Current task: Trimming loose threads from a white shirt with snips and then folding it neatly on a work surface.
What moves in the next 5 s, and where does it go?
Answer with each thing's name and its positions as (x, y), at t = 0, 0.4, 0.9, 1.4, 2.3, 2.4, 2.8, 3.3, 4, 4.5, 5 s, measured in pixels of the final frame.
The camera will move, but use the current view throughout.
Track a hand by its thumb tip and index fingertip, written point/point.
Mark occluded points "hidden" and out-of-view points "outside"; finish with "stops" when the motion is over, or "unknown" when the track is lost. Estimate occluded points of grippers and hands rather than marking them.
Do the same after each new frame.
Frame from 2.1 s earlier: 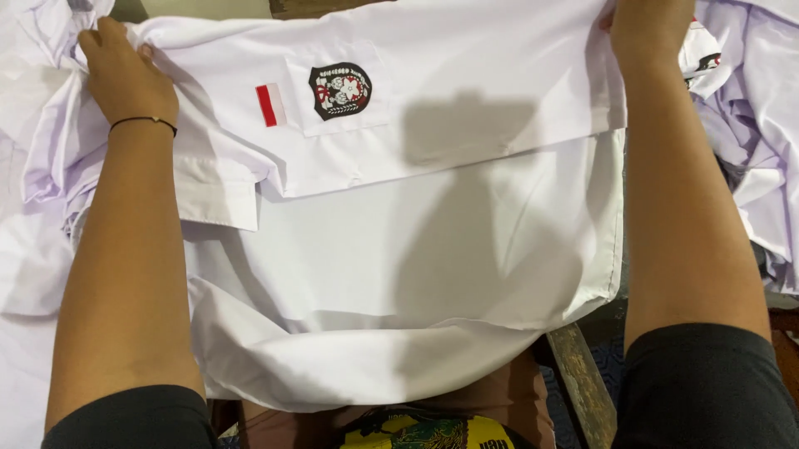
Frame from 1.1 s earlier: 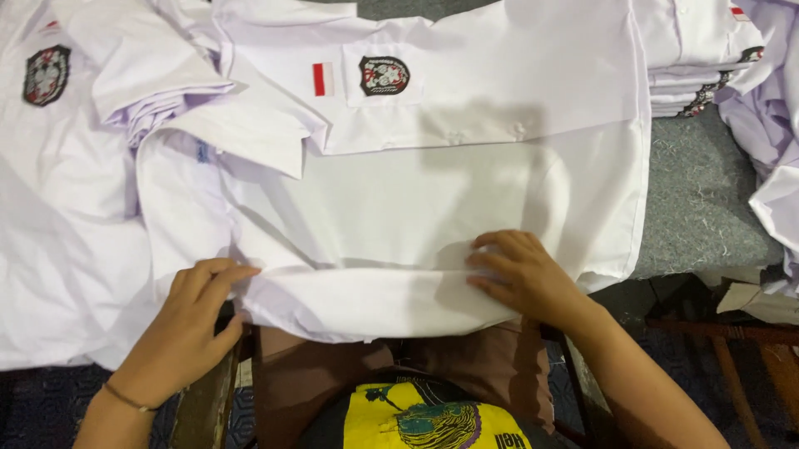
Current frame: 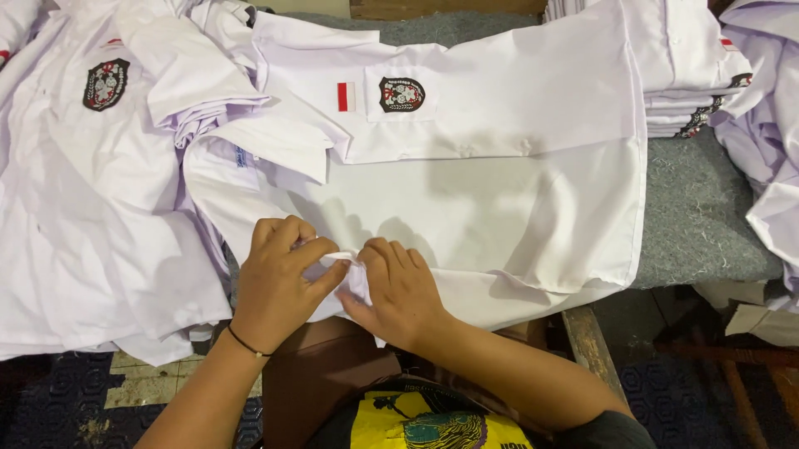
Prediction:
left hand: (343, 262)/(331, 257) (333, 257)/(318, 266) (290, 234)/(275, 247) (303, 229)/(282, 236) (271, 262)/(262, 233) (267, 257)/(250, 226) (257, 285)/(218, 249) (264, 301)/(248, 297) (248, 300)/(225, 281) (268, 310)/(242, 292) (226, 242)/(253, 215)
right hand: (343, 287)/(359, 259) (389, 266)/(385, 257) (523, 289)/(522, 274) (637, 288)/(629, 272) (678, 218)/(657, 210) (673, 194)/(656, 193) (630, 166)/(647, 157) (644, 253)/(650, 250) (736, 230)/(709, 210) (673, 289)/(672, 286) (664, 219)/(669, 229)

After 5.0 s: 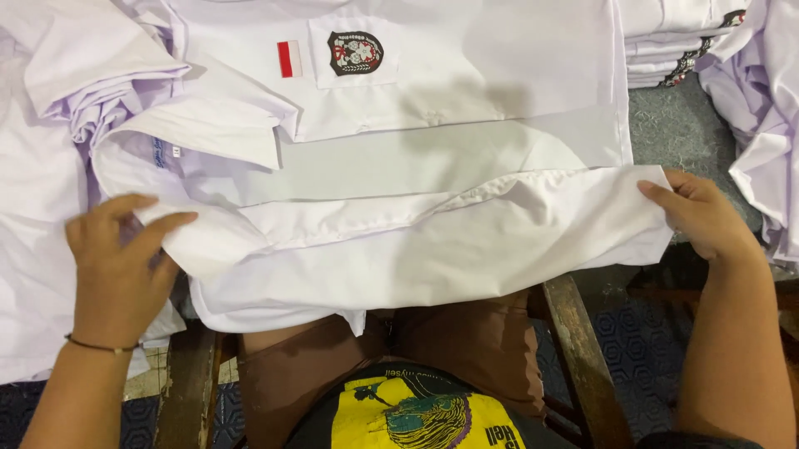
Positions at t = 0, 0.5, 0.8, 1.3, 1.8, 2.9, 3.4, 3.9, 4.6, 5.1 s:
left hand: (158, 247)/(184, 214) (155, 176)/(152, 174) (185, 181)/(153, 183) (160, 172)/(152, 176) (310, 226)/(293, 186) (255, 220)/(240, 176) (255, 220)/(242, 178) (256, 220)/(243, 177) (313, 226)/(307, 174) (237, 245)/(217, 209)
right hand: (646, 182)/(651, 193) (635, 162)/(626, 158) (630, 137)/(647, 170) (620, 129)/(634, 149) (310, 244)/(306, 198) (426, 229)/(422, 185) (663, 187)/(678, 180) (635, 210)/(646, 234) (483, 195)/(487, 175) (562, 184)/(573, 149)

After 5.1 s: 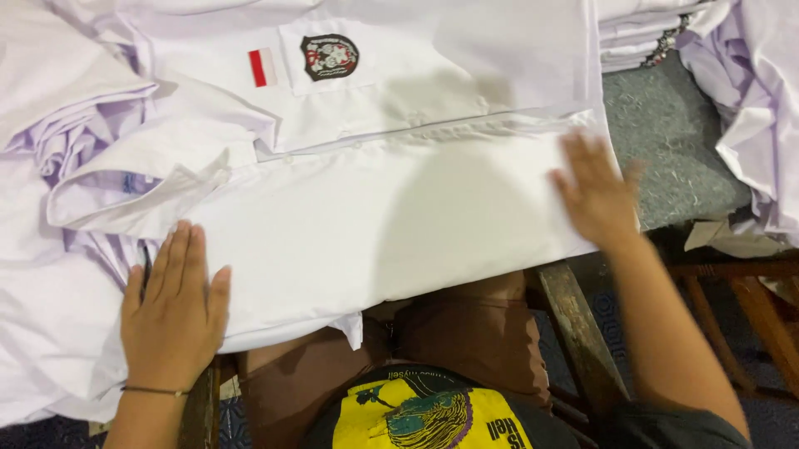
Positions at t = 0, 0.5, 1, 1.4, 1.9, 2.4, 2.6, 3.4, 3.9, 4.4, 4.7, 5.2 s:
white shirt with badge and flag patch: (377, 142) (363, 150) (345, 143) (345, 146) (348, 151) (343, 148) (348, 147) (364, 146) (372, 145) stops
left hand: (225, 267)/(201, 230) (263, 252)/(241, 208) (276, 294)/(224, 187) (187, 218)/(210, 179) (166, 214)/(210, 179) (188, 216)/(216, 181) (205, 219)/(223, 184) (247, 226)/(226, 179) (394, 295)/(367, 226) (373, 262)/(368, 209) (252, 247)/(231, 203) (273, 221)/(274, 181)
right hand: (552, 174)/(561, 137) (356, 230)/(340, 195) (319, 347)/(283, 325) (271, 284)/(236, 226) (252, 327)/(217, 275) (279, 293)/(252, 256) (334, 309)/(291, 261) (371, 397)/(343, 386) (439, 196)/(420, 157) (447, 195)/(434, 161) (523, 171)/(517, 138) (297, 280)/(285, 228)

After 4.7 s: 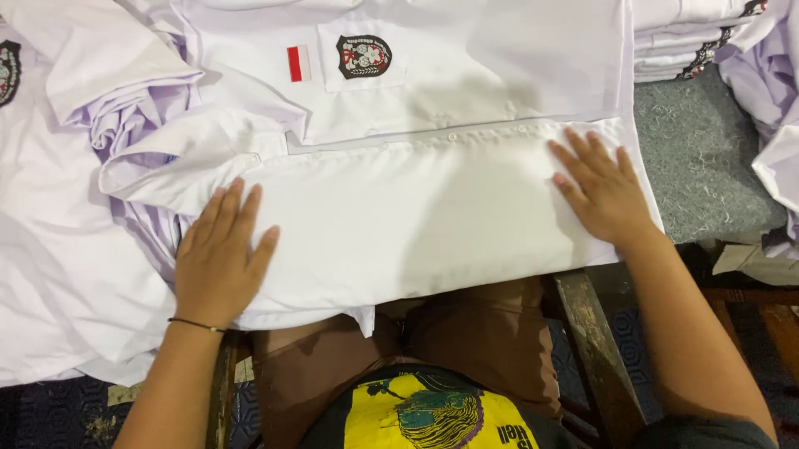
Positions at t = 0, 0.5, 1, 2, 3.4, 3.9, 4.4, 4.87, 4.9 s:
white shirt with badge and flag patch: (403, 143) (402, 145) (404, 146) (404, 148) (376, 145) (385, 139) (375, 141) stops
left hand: (280, 235)/(264, 192) (302, 212)/(306, 173) (300, 209)/(287, 174) (449, 350)/(459, 284) (227, 195)/(214, 173) (228, 206)/(231, 178) (230, 195)/(248, 182) (257, 177)/(226, 138) (256, 177)/(232, 146)
right hand: (550, 179)/(545, 147) (321, 270)/(313, 219) (514, 224)/(516, 185) (536, 189)/(545, 150) (296, 142)/(266, 133) (285, 125)/(275, 122) (265, 103)/(269, 110) (265, 126)/(268, 131) (265, 125)/(266, 129)

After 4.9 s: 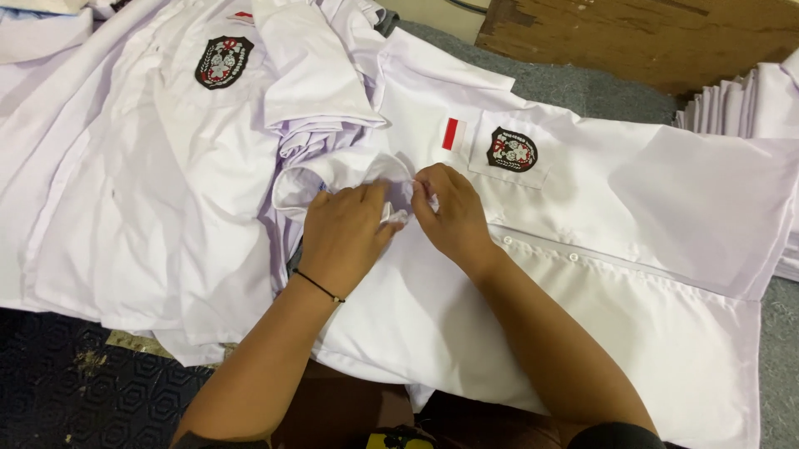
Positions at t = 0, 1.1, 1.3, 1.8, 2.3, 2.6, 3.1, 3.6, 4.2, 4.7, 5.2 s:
left hand: (393, 227)/(384, 192) (386, 202)/(383, 196) (387, 204)/(377, 197) (389, 203)/(380, 192) (393, 204)/(377, 192) (391, 201)/(375, 196) (376, 204)/(371, 203) (412, 229)/(432, 168) (391, 200)/(387, 192) (377, 208)/(389, 197) (381, 203)/(393, 185)
right hand: (419, 185)/(418, 188) (401, 196)/(404, 198) (402, 200)/(404, 204) (401, 200)/(401, 203) (403, 202)/(405, 202) (397, 208)/(405, 203) (399, 206)/(404, 206) (404, 207)/(394, 194) (411, 200)/(411, 202) (408, 198)/(405, 199) (410, 197)/(402, 192)

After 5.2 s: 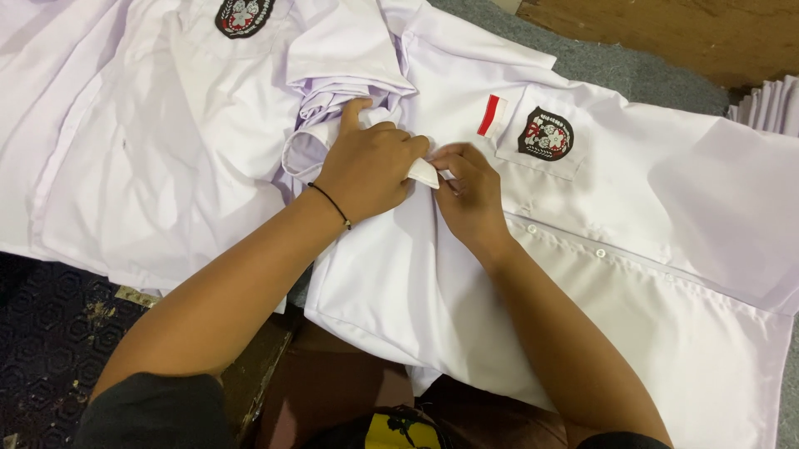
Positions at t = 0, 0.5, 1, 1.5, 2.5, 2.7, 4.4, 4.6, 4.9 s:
left hand: (403, 177)/(417, 158) (406, 174)/(428, 161) (399, 166)/(423, 154) (386, 174)/(409, 167) (376, 145)/(379, 119) (375, 158)/(352, 141) unknown
right hand: (435, 172)/(427, 166) (440, 176)/(432, 176) (429, 175)/(433, 162) (424, 180)/(434, 166) (428, 178)/(427, 166) (426, 184)/(427, 171) (486, 186)/(475, 176) (485, 193)/(478, 183) (495, 209)/(482, 205)

